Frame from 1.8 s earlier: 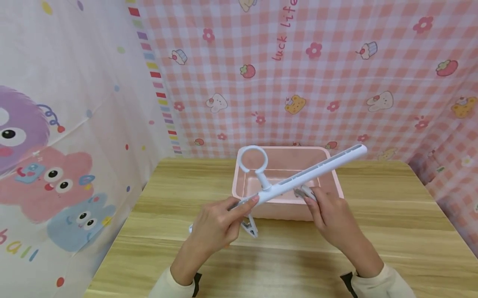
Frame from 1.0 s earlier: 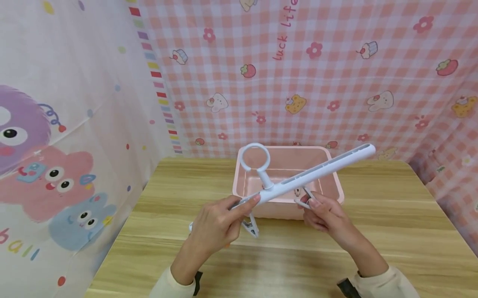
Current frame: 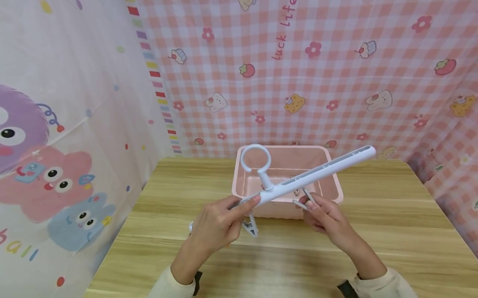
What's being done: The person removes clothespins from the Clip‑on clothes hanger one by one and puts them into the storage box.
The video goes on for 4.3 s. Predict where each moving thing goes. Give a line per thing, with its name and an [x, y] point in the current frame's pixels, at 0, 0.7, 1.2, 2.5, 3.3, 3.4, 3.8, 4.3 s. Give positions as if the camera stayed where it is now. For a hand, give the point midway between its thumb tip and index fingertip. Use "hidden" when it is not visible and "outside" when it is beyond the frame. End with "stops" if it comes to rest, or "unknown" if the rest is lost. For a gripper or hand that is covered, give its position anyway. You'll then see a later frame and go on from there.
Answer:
right hand: [299, 205] [303, 197] [297, 203] [301, 204] [306, 196] [306, 196] [301, 204] [300, 200]

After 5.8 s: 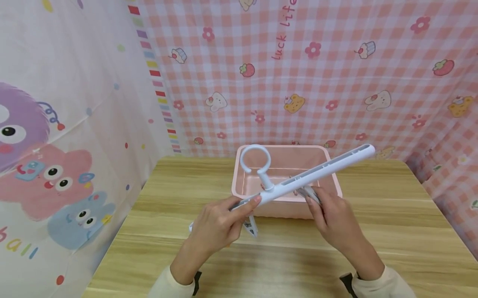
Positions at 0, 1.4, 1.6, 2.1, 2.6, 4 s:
right hand: [304, 193] [305, 195] [307, 193] [303, 201] [303, 193] [282, 191]

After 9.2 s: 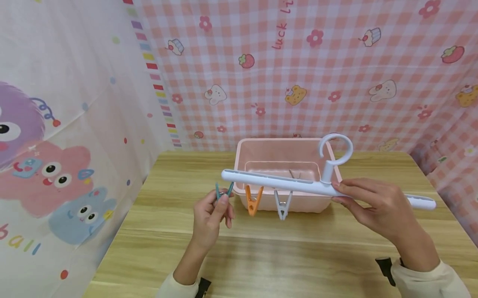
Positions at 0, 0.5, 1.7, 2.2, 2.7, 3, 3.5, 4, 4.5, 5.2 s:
white clip-on clothes hanger: [325, 188] [327, 187] [326, 187] [327, 187] [325, 189] [326, 188] [335, 189] [347, 184] [349, 188] [345, 183]
teal clothespin: [223, 193] [224, 191] [223, 189] [224, 192] [226, 192] [221, 192] [230, 191] [237, 182] hidden hidden
left hand: [231, 195] [232, 194] [228, 192] [230, 193] [224, 189] [225, 190] [235, 191] [239, 181] [254, 168] [265, 173]
right hand: [331, 192] [332, 192] [333, 193] [333, 192] [330, 193] [332, 193] [340, 193] [352, 189] [354, 194] [349, 188]

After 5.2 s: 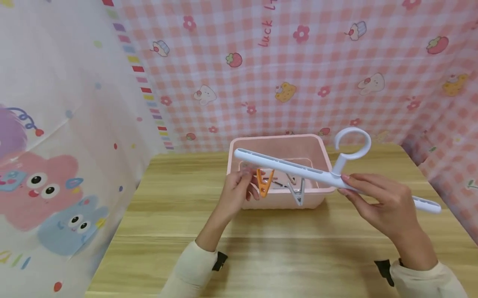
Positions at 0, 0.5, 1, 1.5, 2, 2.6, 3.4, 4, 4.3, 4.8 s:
white clip-on clothes hanger: [335, 179] [317, 184] stops
orange clothespin: [264, 184] [249, 192] [249, 194] [247, 196] [245, 196] [245, 199] [243, 196] [246, 199] [243, 197] [241, 197]
left hand: [257, 172] [257, 191] [256, 198] [248, 196] [250, 200] stops
right hand: [338, 184] [322, 189] stops

